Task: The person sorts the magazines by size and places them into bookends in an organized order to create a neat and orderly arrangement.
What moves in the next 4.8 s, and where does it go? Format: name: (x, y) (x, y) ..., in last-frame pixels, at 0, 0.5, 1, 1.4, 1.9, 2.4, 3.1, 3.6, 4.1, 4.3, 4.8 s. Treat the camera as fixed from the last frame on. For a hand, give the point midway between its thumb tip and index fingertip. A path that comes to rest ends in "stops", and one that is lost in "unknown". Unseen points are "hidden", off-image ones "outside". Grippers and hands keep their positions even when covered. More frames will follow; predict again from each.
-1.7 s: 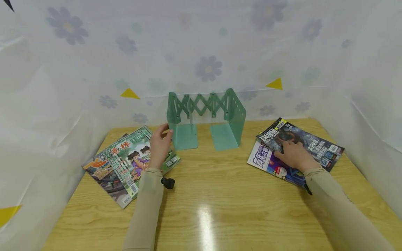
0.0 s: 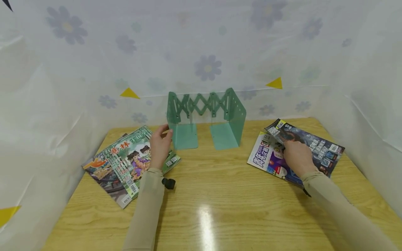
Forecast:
dark magazine with yellow-green back cover: (303, 145) (304, 144) (302, 139) (299, 132) (295, 122) (296, 121) (302, 121) (296, 123) (294, 123) (293, 125) (295, 127)
right hand: (288, 150) (290, 147) (291, 141) (294, 139) (299, 134) (303, 142) (308, 137) (305, 140) (302, 140) (301, 143) (304, 147)

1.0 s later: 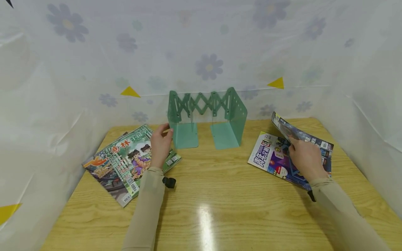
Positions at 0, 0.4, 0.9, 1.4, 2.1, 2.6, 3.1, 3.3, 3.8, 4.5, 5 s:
dark magazine with yellow-green back cover: (303, 139) (300, 132) (296, 122) (297, 121) (304, 121) (298, 123) (296, 123) (294, 125) (296, 127) (298, 134) (296, 138)
right hand: (292, 141) (295, 139) (300, 135) (304, 142) (310, 138) (306, 141) (304, 140) (302, 143) (305, 147) (307, 152) (306, 158)

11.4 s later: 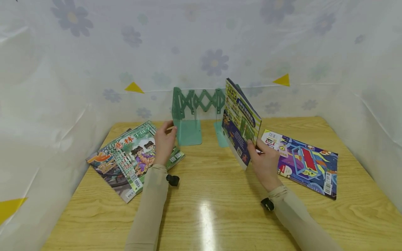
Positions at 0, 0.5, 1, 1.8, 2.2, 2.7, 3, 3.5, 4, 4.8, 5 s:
dark magazine with yellow-green back cover: (240, 124) (237, 121) (234, 118) (228, 116) (227, 115) (224, 113) (222, 111) (221, 109) stops
right hand: (251, 144) (246, 137) (243, 134) (237, 127) (236, 125) (232, 124) (230, 124) (227, 123) (224, 122) stops

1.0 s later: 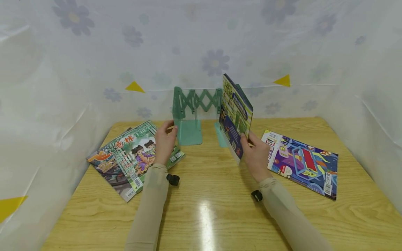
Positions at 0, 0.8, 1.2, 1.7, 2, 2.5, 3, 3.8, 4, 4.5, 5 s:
dark magazine with yellow-green back cover: (234, 118) (229, 116) (228, 115) (225, 113) (223, 111) stops
right hand: (243, 134) (238, 127) (236, 125) (233, 124) (231, 124) (227, 122) (224, 122) (223, 123) (223, 124) (223, 126) (229, 136)

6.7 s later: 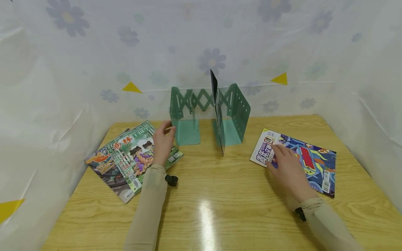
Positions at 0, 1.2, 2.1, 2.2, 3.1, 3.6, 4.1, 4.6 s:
colorful purple and blue magazine: (295, 158) (294, 157) (296, 155) (296, 154) (297, 154) (298, 153) stops
right hand: (271, 154) (279, 165) (278, 165) (279, 166) (281, 165) (282, 164) (283, 165) (285, 161)

